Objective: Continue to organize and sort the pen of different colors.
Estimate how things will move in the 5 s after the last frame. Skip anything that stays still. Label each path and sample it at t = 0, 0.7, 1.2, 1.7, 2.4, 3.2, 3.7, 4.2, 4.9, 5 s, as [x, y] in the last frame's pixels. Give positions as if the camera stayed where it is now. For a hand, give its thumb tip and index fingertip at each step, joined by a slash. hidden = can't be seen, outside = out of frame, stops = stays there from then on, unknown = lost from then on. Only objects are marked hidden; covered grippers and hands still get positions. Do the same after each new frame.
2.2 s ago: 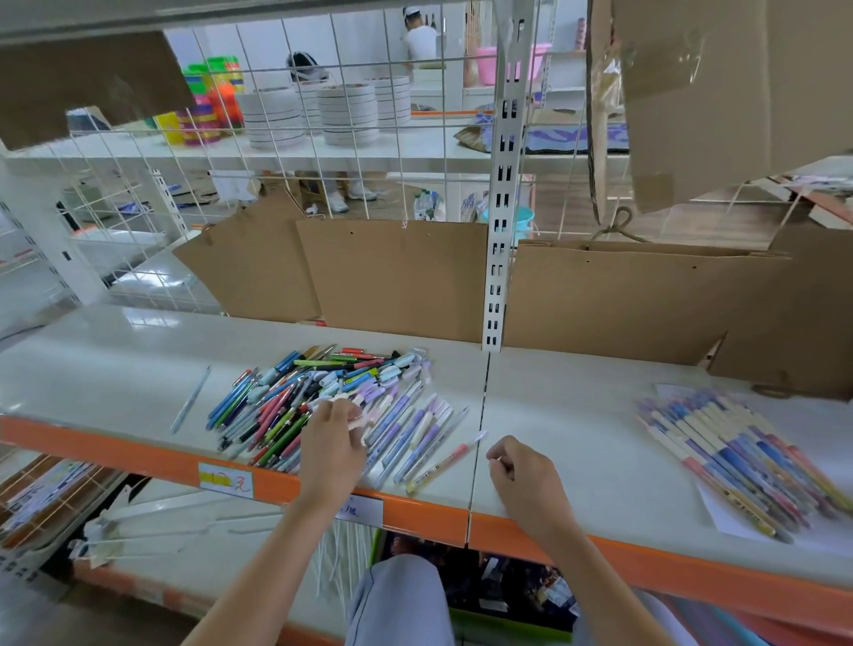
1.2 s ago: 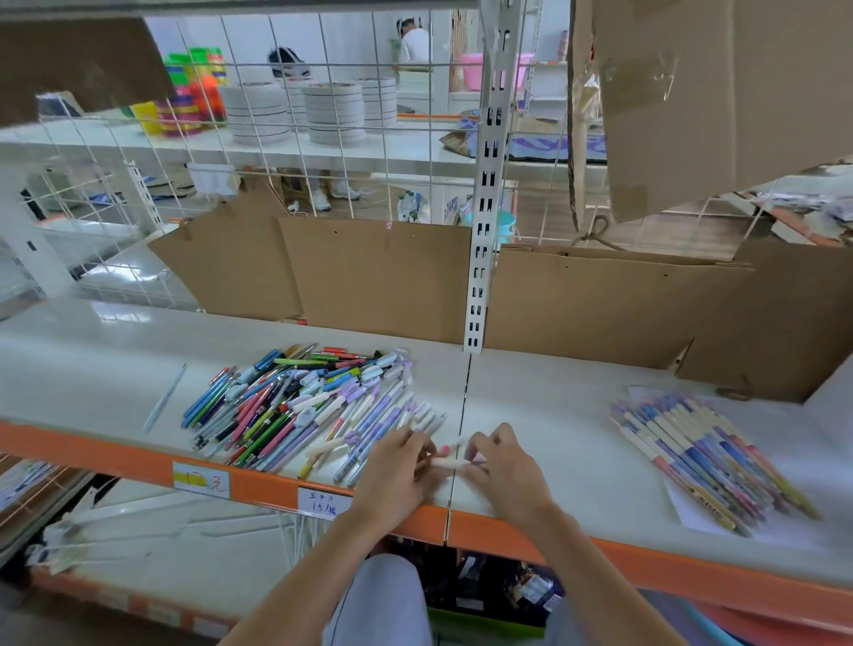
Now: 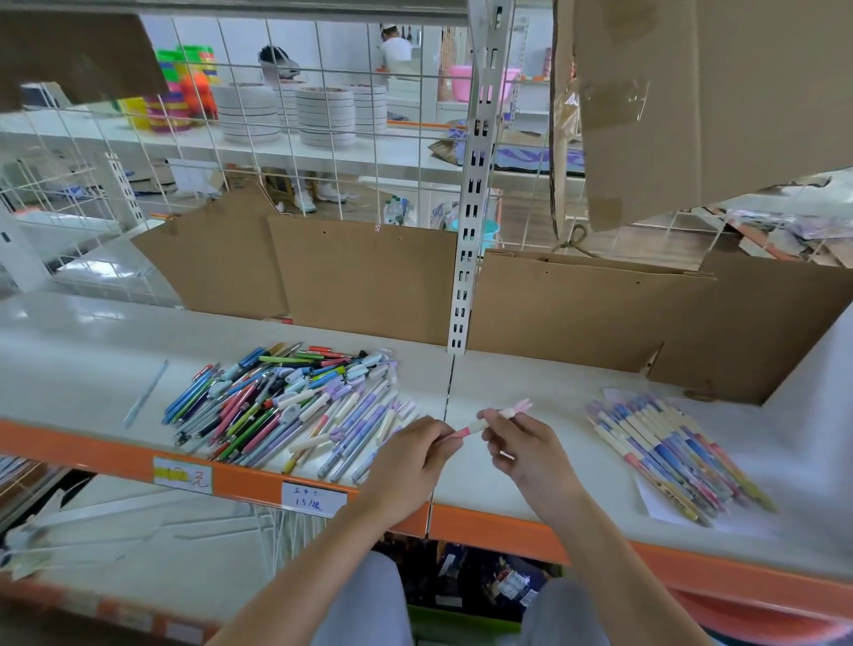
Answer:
pink pen: [464, 433] [540, 425] [609, 447] [618, 457] stops
white pen cap with pink ears: [504, 414] [572, 408] [591, 432] stops
second pink pen: hidden hidden hidden hidden hidden hidden [447, 451] [449, 448] [468, 440] [479, 430]
second white pen cap with pink ears: hidden hidden hidden hidden hidden hidden [469, 440] [516, 428] [501, 419] [508, 409]
left hand: [459, 432]/[454, 440] [537, 426]/[531, 445] [515, 457]/[518, 445] [405, 444]/[403, 437] [333, 421]/[318, 445] [312, 390]/[301, 389] [458, 455]/[451, 464] [449, 444]/[448, 462] [463, 436]/[468, 453] [469, 425]/[475, 449]
right hand: [484, 414]/[474, 421] [542, 420]/[530, 437] [627, 448]/[625, 439] [470, 438]/[465, 433] [466, 452]/[455, 449] [469, 450]/[456, 448] [461, 448]/[471, 461] [515, 422]/[506, 426] [488, 418]/[478, 427] [495, 408]/[483, 422]

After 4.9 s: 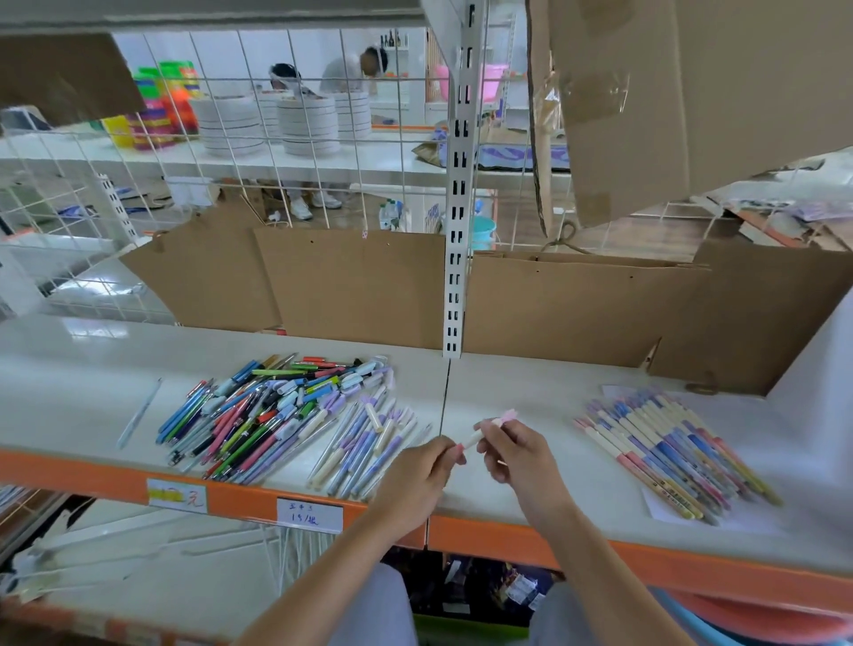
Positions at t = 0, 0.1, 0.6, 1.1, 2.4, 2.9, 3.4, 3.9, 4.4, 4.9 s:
second pink pen: [462, 448] [473, 437] [522, 442] [608, 455] [615, 451] stops
second white pen cap with pink ears: [494, 425] [501, 414] [549, 420] [589, 443] [589, 426] stops
purple pen: hidden hidden hidden hidden hidden hidden hidden [394, 428] [445, 459] [442, 451]
white pen cap with purple ears: hidden hidden hidden hidden hidden hidden hidden [410, 417] [465, 444] [496, 434]
left hand: [458, 443]/[464, 460] [464, 432]/[470, 457] [523, 443]/[520, 469] [497, 465]/[497, 459] [377, 424]/[368, 425] [376, 433]/[375, 431] [397, 438]/[387, 433] [387, 429]/[379, 433] [444, 460]/[440, 454] [434, 451]/[438, 456]
right hand: [483, 424]/[473, 434] [489, 413]/[478, 428] [518, 435]/[516, 457] [619, 448]/[615, 441] [458, 452]/[452, 451] [462, 453]/[453, 450] [464, 454]/[454, 450] [465, 454]/[455, 453] [453, 440]/[461, 458] [496, 435]/[485, 436]

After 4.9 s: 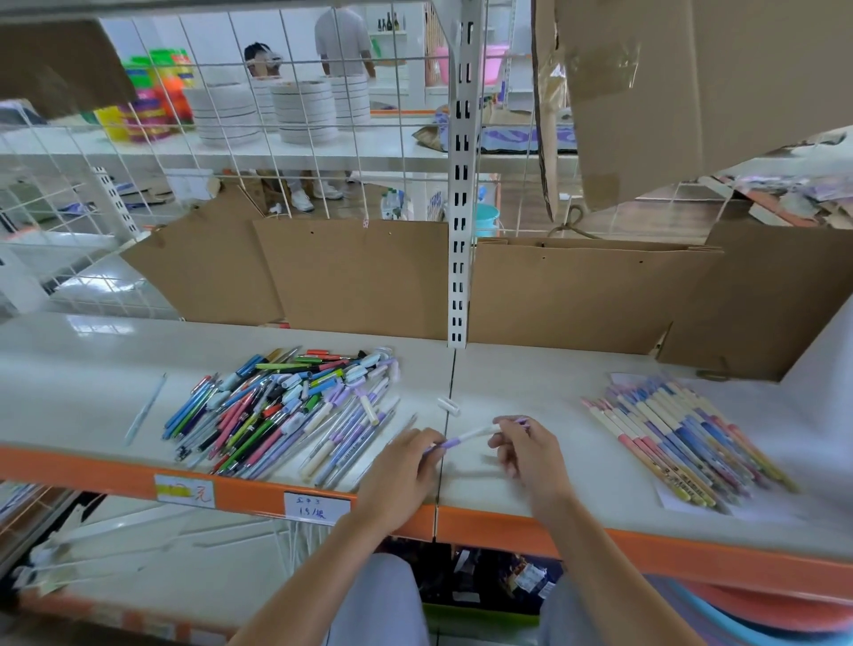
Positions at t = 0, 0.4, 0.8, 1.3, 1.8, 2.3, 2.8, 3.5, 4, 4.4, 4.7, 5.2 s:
purple pen: [449, 444] [452, 448] [458, 454] [495, 440] [575, 443] [626, 439] [631, 447] stops
white pen cap with purple ears: [504, 425] [523, 426] [498, 443] [526, 422] [583, 378] [604, 418] stops
second white pen cap with purple ears: hidden hidden hidden hidden hidden hidden hidden hidden hidden [482, 433] [494, 439] [531, 424]
left hand: [441, 443]/[444, 447] [443, 445]/[445, 446] [453, 451]/[454, 455] [489, 430]/[485, 462] [520, 445]/[513, 457] [483, 455]/[478, 453] [390, 444]/[389, 441] [370, 434]/[354, 437] [377, 405]/[359, 411] [460, 451]/[444, 468] [459, 439]/[448, 461] [456, 444]/[455, 455]
right hand: [503, 426]/[492, 427] [525, 421]/[514, 424] [506, 435]/[493, 441] [517, 416]/[507, 427] [565, 406]/[575, 427] [632, 441]/[627, 437] [483, 441]/[474, 439] [489, 444]/[479, 443] [490, 444]/[480, 444] [481, 441]/[474, 436] [495, 431]/[497, 445] [546, 416]/[531, 420]

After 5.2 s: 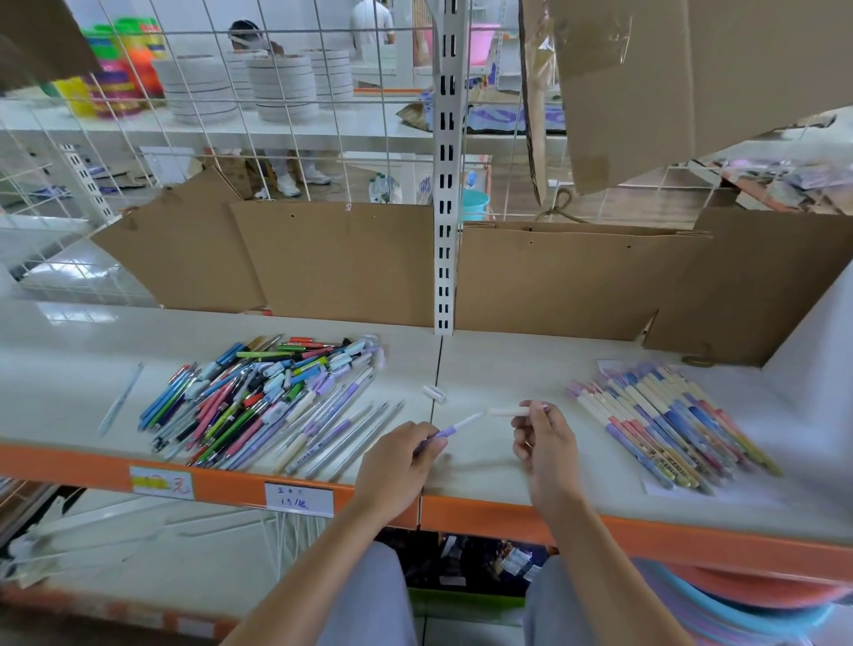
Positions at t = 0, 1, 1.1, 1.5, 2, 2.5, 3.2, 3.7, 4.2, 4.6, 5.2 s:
second purple pen: [445, 433] [499, 410] [528, 418] [611, 436] [625, 434] stops
second white pen cap with purple ears: [517, 412] [535, 385] [545, 371] [587, 417] [594, 410] stops
third white pen cap with purple ears: hidden hidden hidden hidden hidden hidden hidden hidden hidden [425, 439] [442, 449]
left hand: [441, 432]/[441, 443] [502, 410]/[498, 439] [508, 427]/[495, 442] [488, 445]/[486, 441] [451, 442]/[450, 434] [337, 418]/[334, 415] [339, 399]/[332, 402] [395, 430]/[389, 426] [308, 423]/[306, 415] [431, 435]/[423, 423] [432, 432]/[421, 423]
right hand: [532, 403]/[516, 407] [504, 406]/[488, 421] [529, 398]/[526, 420] [605, 428]/[611, 430] [516, 424]/[505, 419] [462, 431]/[452, 432] [464, 432]/[454, 434] [474, 427]/[460, 429] [474, 427]/[460, 429] [470, 431]/[457, 424] [440, 444]/[450, 443]

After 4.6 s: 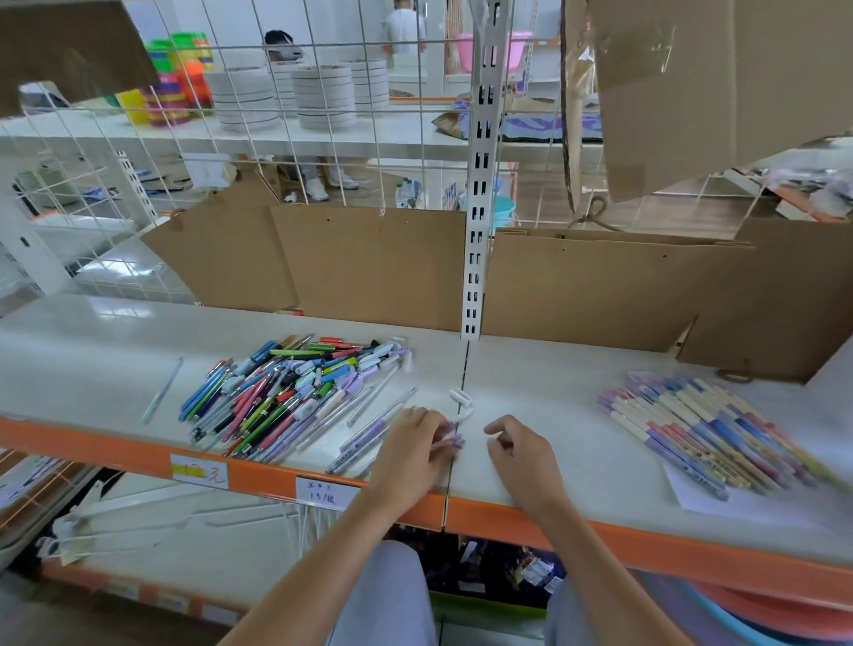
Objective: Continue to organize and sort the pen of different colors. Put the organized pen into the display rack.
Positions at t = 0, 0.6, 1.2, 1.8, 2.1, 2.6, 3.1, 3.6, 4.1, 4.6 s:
third purple pen: [449, 429] [451, 438] [453, 433] [455, 436] [456, 437] [486, 416] [564, 418] [654, 446] hidden hidden
third white pen cap with purple ears: [450, 442] [467, 453] [515, 421] [520, 421] [505, 426] [528, 395] [611, 376] [627, 426] hidden hidden
left hand: [457, 438]/[449, 426] [458, 435]/[447, 426] [441, 431]/[443, 431] [439, 432]/[444, 433] [440, 433]/[445, 434] [481, 416]/[477, 432] [548, 426]/[530, 441] [524, 454]/[527, 445] [417, 427]/[415, 423] [375, 424]/[360, 423]
right hand: [496, 436]/[483, 428] [466, 447]/[476, 447] [546, 417]/[526, 421] [544, 409]/[527, 417] [533, 411]/[517, 421] [504, 391]/[498, 405] [572, 391]/[570, 416] [653, 438]/[652, 440] [507, 424]/[502, 425] [480, 439]/[471, 438]

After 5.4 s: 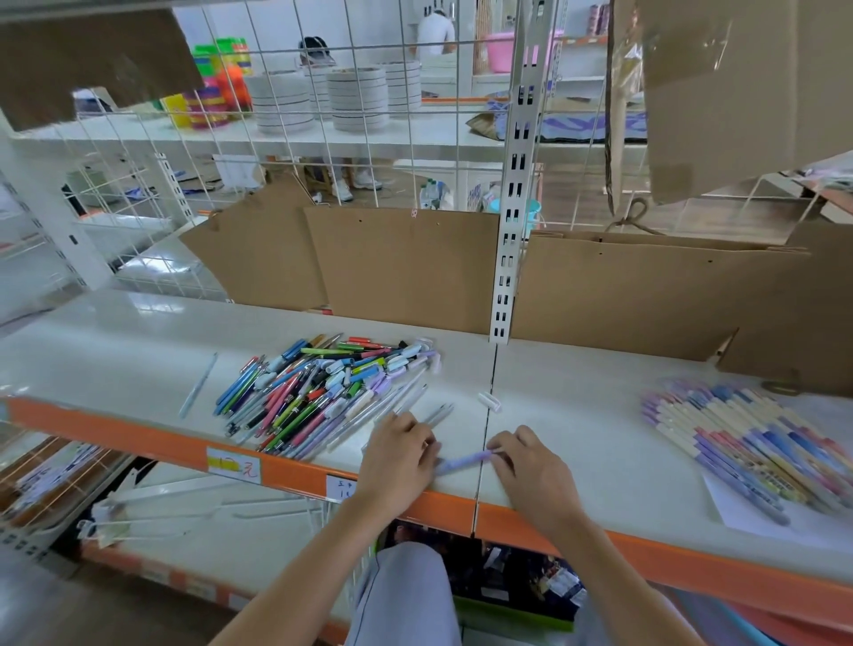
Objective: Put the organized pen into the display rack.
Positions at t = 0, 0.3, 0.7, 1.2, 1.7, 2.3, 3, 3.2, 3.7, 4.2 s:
fourth purple pen: [461, 462] [470, 461] [473, 463] [473, 467] [475, 466] [493, 452] [486, 436] [493, 437] [549, 430] [690, 435]
fourth white pen cap with purple ears: hidden hidden hidden hidden [388, 409] [540, 433] [561, 407] [556, 409] [589, 412] [669, 393]
left hand: [437, 432]/[433, 433] [377, 393]/[377, 393] [378, 398]/[385, 391] [352, 420]/[357, 409] [384, 404]/[384, 399] [486, 444]/[475, 442] [473, 432]/[470, 436] [479, 434]/[475, 438] [535, 422]/[542, 454] [586, 466]/[577, 470]
right hand: [493, 442]/[487, 437] [513, 443]/[500, 438] [512, 442]/[499, 442] [510, 442]/[496, 441] [510, 443]/[495, 438] [542, 425]/[537, 438] [578, 398]/[571, 417] [570, 401]/[563, 418] [581, 403]/[565, 425] [690, 431]/[689, 432]

